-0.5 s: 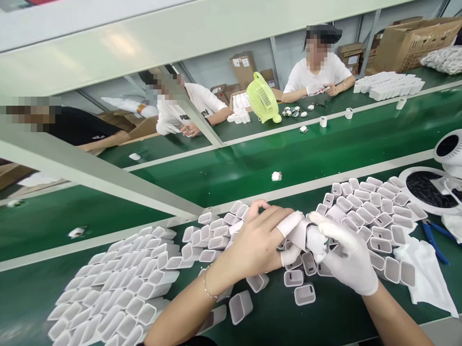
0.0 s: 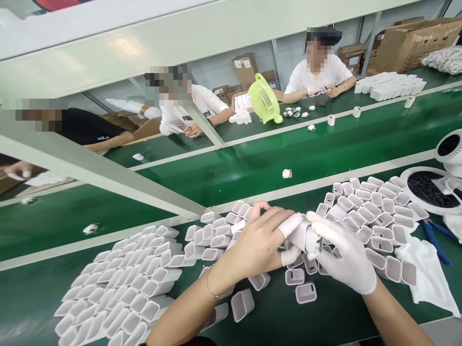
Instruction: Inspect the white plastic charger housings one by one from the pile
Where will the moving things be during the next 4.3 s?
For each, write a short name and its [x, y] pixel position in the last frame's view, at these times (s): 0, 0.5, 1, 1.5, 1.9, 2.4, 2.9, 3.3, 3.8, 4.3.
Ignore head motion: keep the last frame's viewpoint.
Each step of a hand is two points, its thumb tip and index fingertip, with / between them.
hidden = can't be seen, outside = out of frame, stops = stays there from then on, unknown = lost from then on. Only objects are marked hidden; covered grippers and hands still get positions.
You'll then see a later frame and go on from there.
white plastic charger housing: [300, 235] [303, 243] [265, 205] [240, 178] [251, 178] [304, 172] stops
white plastic charger housing: [294, 229] [294, 229] [294, 229] [294, 229] [294, 229] [294, 229] [294, 229] [294, 229] [286, 211] [299, 222]
charger circuit insert with white cap: [287, 174] [287, 174] [287, 174] [297, 181] [301, 184] [283, 182] [292, 198] [316, 186] [321, 188] [289, 220]
left hand: [295, 236]/[303, 221] [302, 243]/[309, 227] [286, 214]/[283, 191] [251, 161]/[260, 177] [268, 183]/[265, 177] [287, 181]/[292, 189] [297, 198]/[302, 208] [283, 221]/[285, 225] [285, 216]/[281, 209] [302, 231]/[294, 214]
right hand: [309, 249]/[310, 221] [299, 239]/[297, 220] [283, 201]/[282, 185] [306, 169]/[308, 166] [298, 181]/[303, 181] [299, 167]/[289, 170] [299, 197]/[297, 180] [324, 183]/[322, 168] [328, 186]/[326, 172] [305, 228]/[299, 202]

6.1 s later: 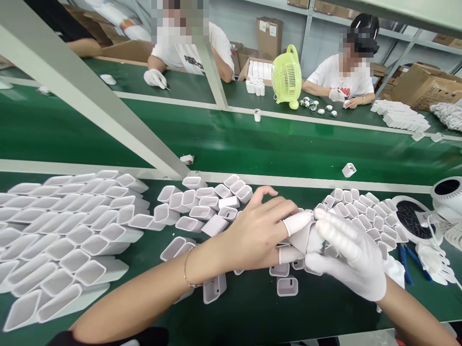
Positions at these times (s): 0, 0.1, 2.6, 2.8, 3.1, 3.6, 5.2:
white plastic charger housing: [302, 237] [305, 240] [293, 164] stops
charger circuit insert with white cap: [187, 160] [187, 160] [249, 164] [253, 164] [321, 208] [351, 215] [340, 250]
left hand: [304, 239]/[306, 223] [308, 243]/[311, 222] [258, 167]/[253, 162] [262, 168]/[258, 170] [312, 216]/[324, 203] [284, 214]/[300, 198] [310, 247]/[323, 231]
right hand: [309, 261]/[322, 226] [308, 248]/[314, 197] unknown

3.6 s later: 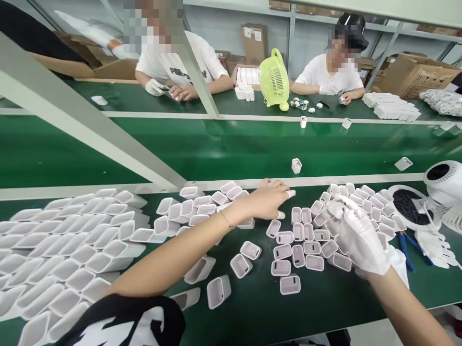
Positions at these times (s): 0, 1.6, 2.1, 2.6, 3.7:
white plastic charger housing: hidden [317, 235] [319, 240] hidden [334, 238]
charger circuit insert with white cap: [336, 208] [329, 242] [329, 249] [325, 254] [325, 244]
left hand: [281, 213]/[296, 197] [306, 243]/[318, 226] [308, 249]/[322, 229] [309, 248]/[322, 234] [316, 255]/[325, 237]
right hand: [343, 208]/[336, 197] [324, 250]/[336, 232] [324, 257]/[341, 240] [320, 267]/[325, 248] [304, 248]/[305, 213]

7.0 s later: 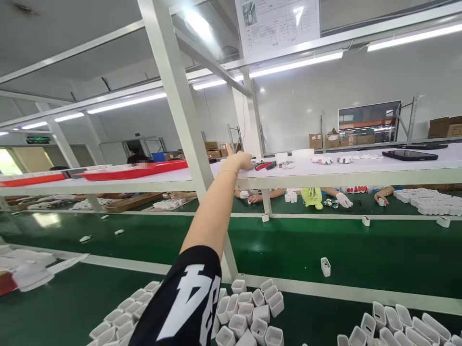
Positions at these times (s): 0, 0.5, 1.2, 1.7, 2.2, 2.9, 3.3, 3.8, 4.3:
left hand: [253, 162]/[254, 159] [256, 147]/[259, 144] outside outside outside outside outside outside outside

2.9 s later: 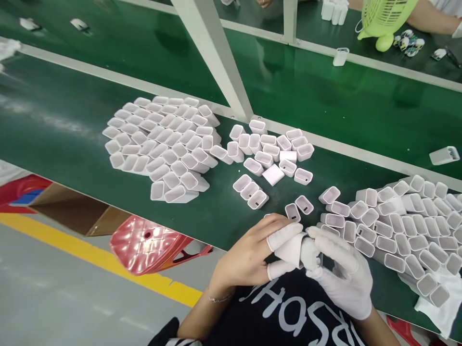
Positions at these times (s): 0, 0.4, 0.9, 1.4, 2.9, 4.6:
white plastic charger housing: [290, 250] [303, 245] [274, 195] [281, 198] [213, 222] hidden
charger circuit insert with white cap: [310, 254] [311, 243] hidden hidden hidden hidden
left hand: [297, 264]/[307, 229] [307, 252]/[316, 227] [261, 182]/[281, 185] [271, 188]/[284, 190] [214, 223]/[208, 213] unknown
right hand: [308, 265]/[317, 241] [295, 241]/[299, 208] [350, 233]/[335, 205] [339, 237]/[321, 214] [326, 244]/[307, 223] [335, 246]/[319, 223]

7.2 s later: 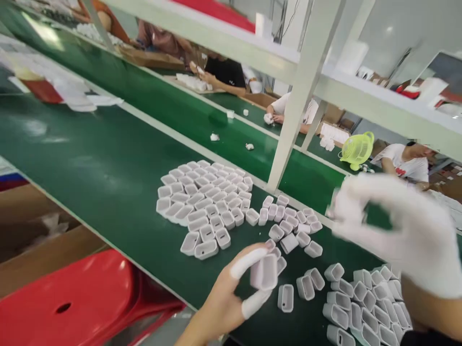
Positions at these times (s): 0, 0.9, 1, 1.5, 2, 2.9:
white plastic charger housing: [264, 272] [322, 284] [321, 284] [319, 288] [323, 273] [302, 252]
charger circuit insert with white cap: [345, 207] [339, 290] [338, 290] [330, 294] [319, 276] [306, 252]
left hand: [262, 286]/[266, 257] [327, 305]/[337, 263] [327, 305]/[336, 264] [327, 307]/[330, 265] [324, 291]/[334, 264] [310, 263]/[299, 224]
right hand: [326, 249]/[331, 250] [341, 298]/[336, 284] [341, 298]/[336, 286] [321, 314]/[312, 273] [311, 275]/[310, 247] [328, 252]/[319, 249]

